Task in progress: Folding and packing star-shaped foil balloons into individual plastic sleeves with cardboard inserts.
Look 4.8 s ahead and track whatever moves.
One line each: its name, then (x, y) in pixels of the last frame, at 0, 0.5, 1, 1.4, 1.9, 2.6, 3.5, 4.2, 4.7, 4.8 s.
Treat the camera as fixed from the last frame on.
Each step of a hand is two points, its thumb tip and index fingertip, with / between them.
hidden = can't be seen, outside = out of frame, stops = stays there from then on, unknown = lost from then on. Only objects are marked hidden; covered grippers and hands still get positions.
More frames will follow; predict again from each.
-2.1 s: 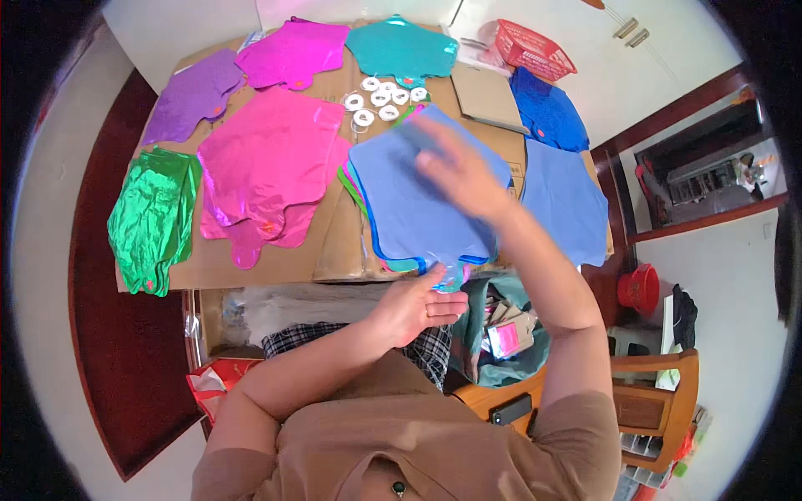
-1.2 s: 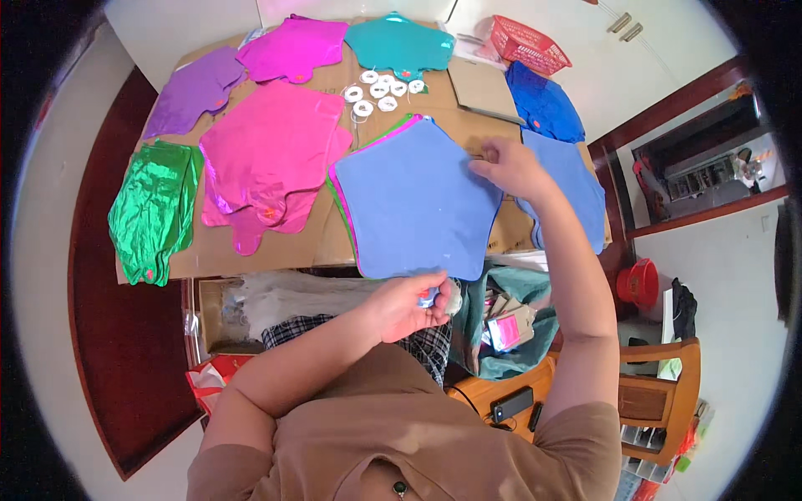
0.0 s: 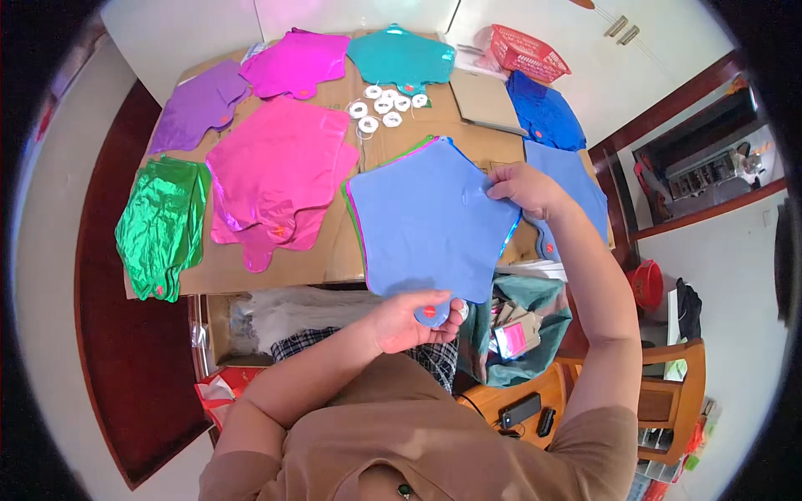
stack of multicolored star foil balloons: (430, 222) (428, 227) (431, 230) (438, 229) (437, 228) (436, 224) (433, 192) (441, 223) stops
left hand: (447, 290)/(457, 305) (456, 296)/(465, 314) (462, 299)/(469, 315) (464, 301)/(469, 315) (456, 294)/(459, 312) (449, 290)/(453, 306) (462, 283)/(464, 299) (455, 278)/(457, 294) stops
right hand: (490, 196)/(483, 193) (410, 130)/(440, 135) (431, 142)/(437, 145) (437, 144)/(447, 142) (448, 153)/(438, 154) (448, 154)/(436, 151) (395, 259)/(383, 258) (427, 206)/(420, 201) (437, 208)/(418, 194) (434, 199)/(409, 179)

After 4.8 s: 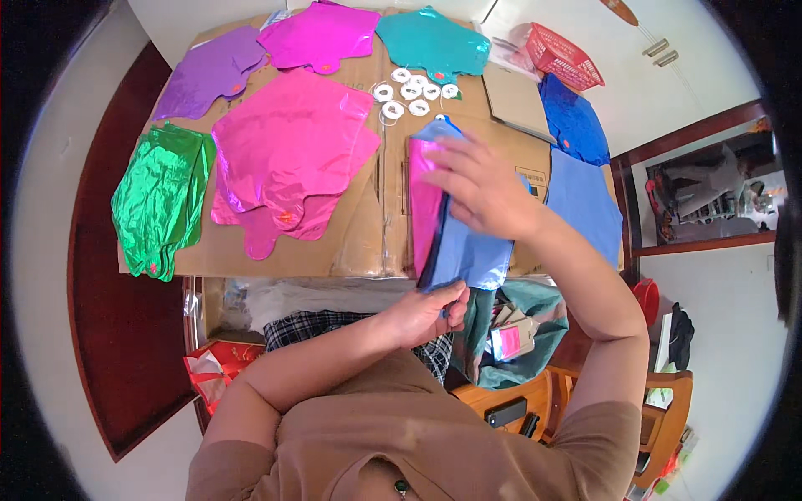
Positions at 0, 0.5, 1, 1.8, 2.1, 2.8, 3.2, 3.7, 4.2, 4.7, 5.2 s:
stack of multicolored star foil balloons: (461, 225) (448, 223) (448, 227) (450, 221) (450, 220) (443, 224) (450, 219) (454, 217) (453, 251) (455, 207) (462, 225)
left hand: (462, 282)/(464, 299) (456, 295)/(456, 316) (464, 292)/(468, 310) (456, 299)/(466, 315) (450, 295)/(459, 312) (462, 298)/(464, 312) (461, 296)/(464, 309) (461, 285)/(465, 301) (464, 283)/(467, 297) (466, 285)/(467, 301) (461, 281)/(465, 295)
right hand: (455, 199)/(433, 176) (391, 191)/(377, 164) (370, 178)/(392, 157) (503, 197)/(494, 193) (504, 206)/(490, 197) (446, 126)/(462, 127) (451, 135)/(455, 138) (475, 142)/(466, 134) (409, 222)/(374, 222) (402, 225)/(395, 222) (438, 192)/(436, 186)

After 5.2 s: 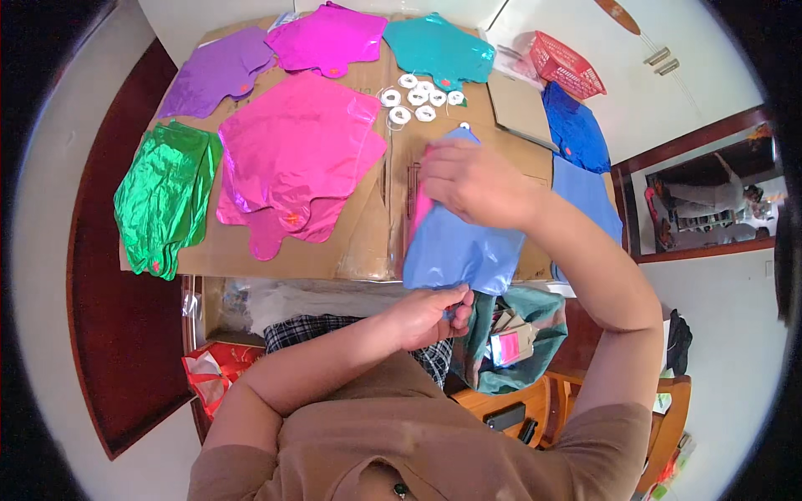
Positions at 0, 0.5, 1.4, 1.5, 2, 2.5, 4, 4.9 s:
stack of multicolored star foil balloons: (466, 230) (472, 232) (467, 228) (464, 229) (469, 219) (471, 221) (471, 219) (476, 215)
left hand: (464, 285)/(467, 300) (464, 286)/(466, 298) (428, 217)/(432, 188) (423, 228)/(430, 189) (419, 260)/(442, 188) (421, 258)/(445, 186) (418, 258)/(445, 179) (429, 262)/(444, 184)
right hand: (442, 197)/(441, 191) (462, 220)/(459, 208) (461, 220)/(455, 211) (460, 220)/(455, 211) (512, 280)/(524, 283) (520, 219)/(511, 227) (492, 260)/(503, 231) (518, 215)/(526, 202)

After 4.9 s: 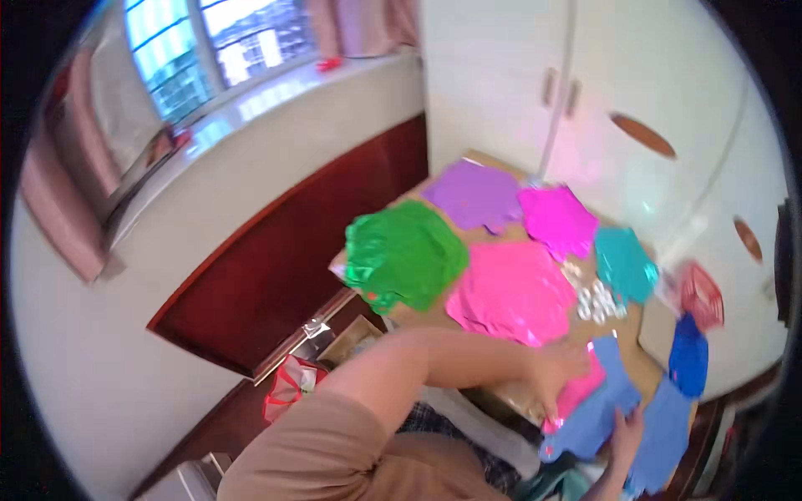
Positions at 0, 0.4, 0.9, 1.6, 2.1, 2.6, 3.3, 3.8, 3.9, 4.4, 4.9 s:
stack of multicolored star foil balloons: (593, 401) (594, 401) (593, 400) (579, 398) (577, 392) stops
left hand: (548, 417)/(585, 369) (548, 417)/(589, 367) (547, 412)/(589, 367) (548, 414)/(597, 355) (548, 412)/(596, 355) (548, 413)/(595, 360) (545, 415)/(588, 367) (546, 412)/(591, 366) (545, 412)/(591, 367) stops
right hand: (619, 413)/(629, 405) (618, 408)/(623, 402) (609, 413)/(624, 402) (602, 384)/(608, 387) (577, 386)/(584, 380) (573, 387)/(579, 376) (554, 452)/(563, 423) (578, 392)/(603, 362) (575, 395)/(603, 367) (568, 402)/(598, 379) unknown

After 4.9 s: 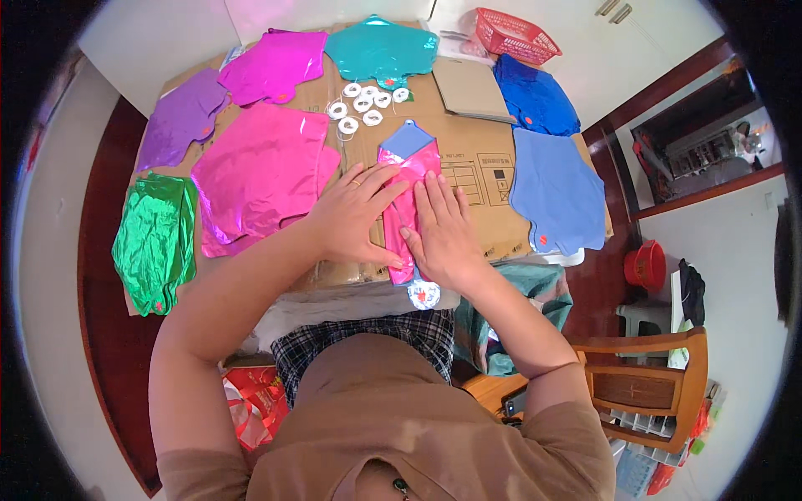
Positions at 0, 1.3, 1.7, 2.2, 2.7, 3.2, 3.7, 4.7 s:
stack of multicolored star foil balloons: (410, 209) (414, 212) (413, 213) (419, 204) (427, 226) (430, 307) (441, 280) (415, 279)
left hand: (395, 259)/(404, 185) (394, 259)/(405, 185) (397, 249)/(407, 183) (410, 204)/(419, 194) (410, 229)/(420, 225) (406, 242)/(430, 241) (422, 279)/(439, 260) (395, 263)/(400, 275)

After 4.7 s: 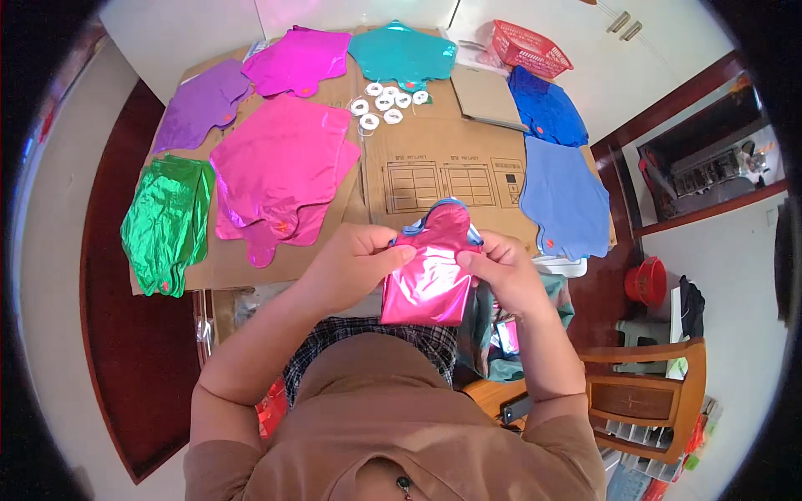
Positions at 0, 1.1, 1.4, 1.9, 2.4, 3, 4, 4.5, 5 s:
stack of multicolored star foil balloons: (430, 269) (427, 275) (452, 216) (409, 256) (430, 260) (410, 266) (524, 192) (568, 200) (602, 194)
brown cardboard insert: (486, 96) (486, 96) (486, 96) (486, 96) (486, 96) (486, 96) (486, 96) (491, 95) (516, 111)
left hand: (412, 252)/(415, 265) (410, 235)/(415, 231) (405, 241)/(420, 239) (420, 268)/(427, 263) (418, 269)/(424, 266) (404, 274)/(424, 271) (457, 149)/(465, 135) (471, 117)/(465, 121) (497, 110)/(494, 104)
right hand: (459, 255)/(446, 248) (466, 274)/(462, 240) (463, 246)/(459, 237) (431, 273)/(421, 227) (444, 230)/(412, 198) (413, 302)/(388, 251) (523, 212)/(524, 197) (568, 215)/(570, 202) (603, 206)/(604, 186)

